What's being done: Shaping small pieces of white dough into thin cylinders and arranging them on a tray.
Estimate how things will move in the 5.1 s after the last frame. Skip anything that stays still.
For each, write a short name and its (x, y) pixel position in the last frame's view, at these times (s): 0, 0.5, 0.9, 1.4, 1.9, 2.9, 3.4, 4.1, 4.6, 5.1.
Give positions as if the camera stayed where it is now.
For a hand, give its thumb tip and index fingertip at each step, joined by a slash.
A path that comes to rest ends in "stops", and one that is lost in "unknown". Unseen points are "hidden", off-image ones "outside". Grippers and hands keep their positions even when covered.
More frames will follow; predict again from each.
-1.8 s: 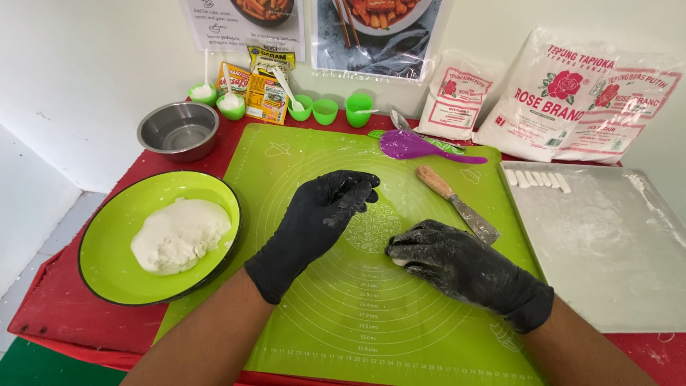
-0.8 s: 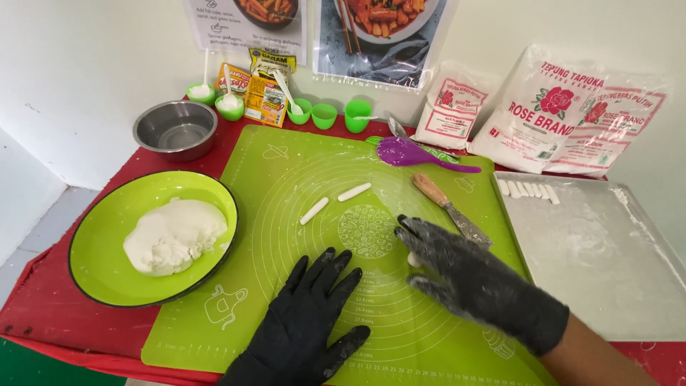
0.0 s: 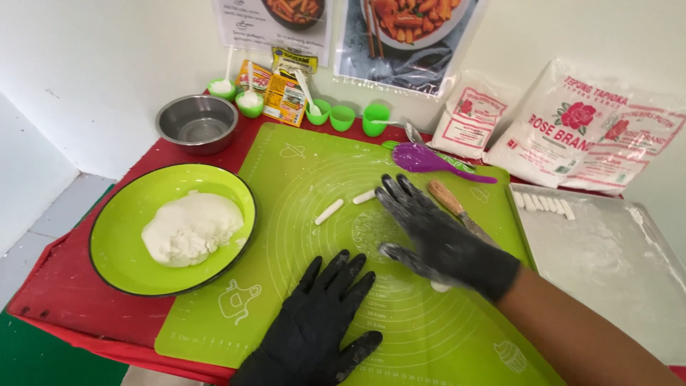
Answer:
thin white dough cylinder: (364, 197) (359, 200) (355, 200) (364, 195) (362, 201) (364, 206) (374, 207) (371, 218) (383, 220) (386, 219)
right hand: (383, 252)/(380, 192) (370, 247)/(364, 197) (361, 235)/(353, 189) (371, 208)/(357, 184) (363, 206)/(354, 197) (375, 217)/(360, 196) (386, 218)/(369, 196) (405, 254)/(375, 216) (402, 221)/(385, 202) (445, 219)/(438, 194)

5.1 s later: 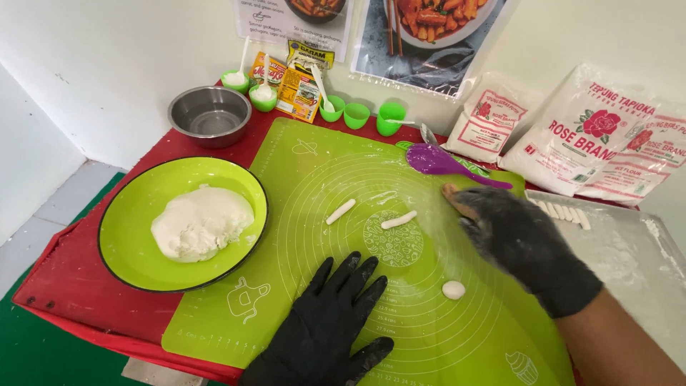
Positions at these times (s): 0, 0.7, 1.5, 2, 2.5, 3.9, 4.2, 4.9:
wooden-handled metal scraper: (454, 198) (486, 227) (494, 190) (476, 192) (469, 192) (457, 193) (449, 194) (480, 184)
left hand: (391, 343)/(386, 281) (391, 342)/(389, 281) (419, 328)/(434, 284) stops
right hand: (459, 223)/(453, 197) (485, 256)/(486, 239) (426, 199)/(435, 195) (424, 197)/(431, 193) (422, 198)/(429, 191) (417, 199)/(421, 196) (418, 197)/(418, 200) (441, 185)/(442, 189)

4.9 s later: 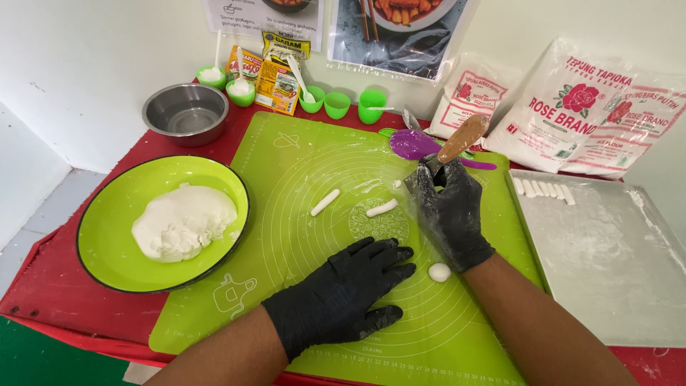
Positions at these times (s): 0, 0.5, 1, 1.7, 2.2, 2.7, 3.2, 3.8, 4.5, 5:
wooden-handled metal scraper: (443, 160) (413, 178) (403, 182) (401, 182) (396, 184) (384, 187) (432, 164) (432, 163) (421, 169) (414, 174)
right hand: (423, 169)/(423, 173) (385, 187)/(391, 183) (380, 192)/(383, 193) (378, 193)/(384, 195) (377, 194)/(379, 200) (360, 201)/(365, 213) (408, 172)/(402, 179) (422, 167)/(432, 172) (412, 176)/(417, 178) (396, 187)/(408, 185)

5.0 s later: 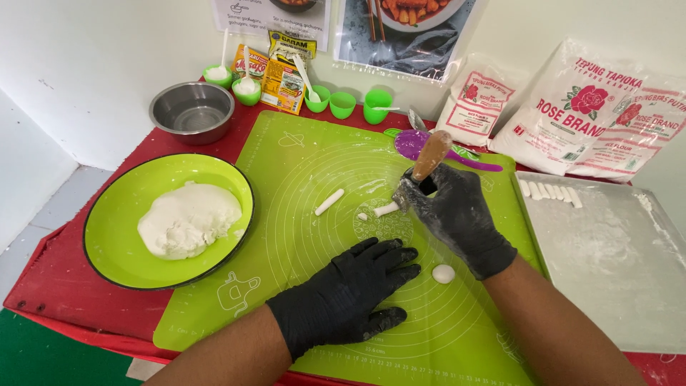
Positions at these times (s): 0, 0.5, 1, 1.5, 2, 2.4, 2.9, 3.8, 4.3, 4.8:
wooden-handled metal scraper: (419, 175) (428, 168) (453, 152) (473, 138) (509, 122) (512, 121) (514, 123) (501, 126) (472, 140) (466, 146)
left hand: (405, 316)/(418, 270) (404, 317)/(418, 270) (404, 315)/(417, 270) (408, 303)/(421, 262) (404, 187)/(405, 164) (426, 176)/(417, 172) (417, 181)/(412, 175) (373, 226)/(377, 210) (189, 166)/(191, 161) (218, 168)/(220, 146)
right hand: (401, 187)/(413, 186) (413, 177)/(423, 184) (443, 157)/(452, 162) (461, 143)/(462, 139) (493, 123)/(495, 125) (498, 120)/(499, 121) (494, 121)/(498, 124) (478, 128)/(486, 129) (457, 142)/(459, 149) (451, 150)/(453, 156)

